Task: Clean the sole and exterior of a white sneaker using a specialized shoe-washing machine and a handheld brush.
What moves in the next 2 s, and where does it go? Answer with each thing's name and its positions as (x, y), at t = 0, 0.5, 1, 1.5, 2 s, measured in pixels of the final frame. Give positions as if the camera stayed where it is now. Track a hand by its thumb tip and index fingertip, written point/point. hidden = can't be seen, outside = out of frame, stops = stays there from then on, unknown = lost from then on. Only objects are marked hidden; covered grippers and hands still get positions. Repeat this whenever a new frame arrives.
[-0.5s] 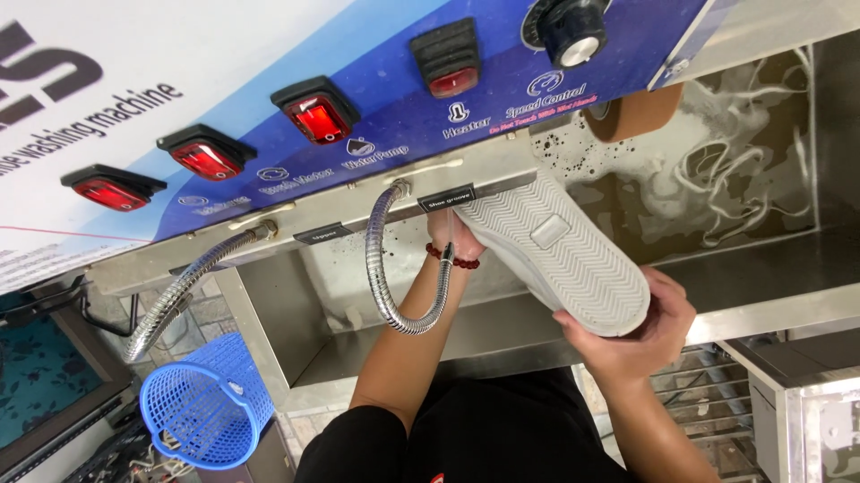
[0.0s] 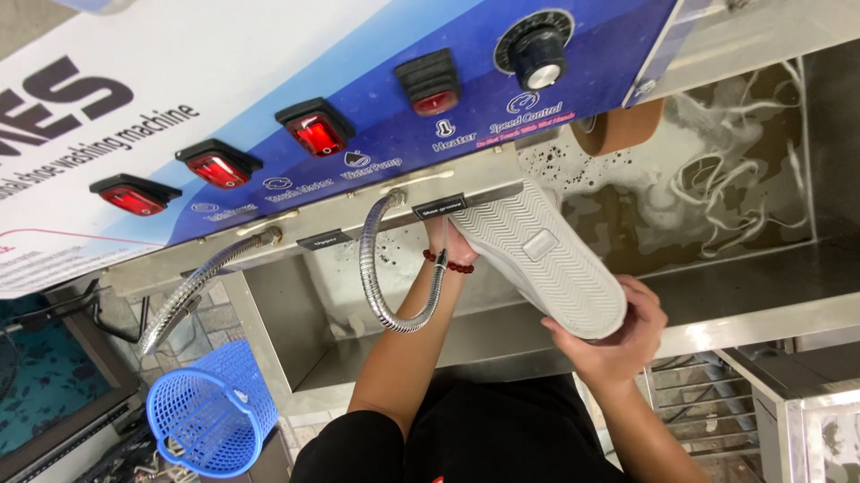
white sneaker: (542, 255) (547, 247) (537, 246) (525, 246) (515, 232)
right hand: (545, 320)/(625, 289) (571, 305)/(639, 264) (548, 302)/(593, 249) (508, 307)/(574, 260) (492, 290)/(561, 247)

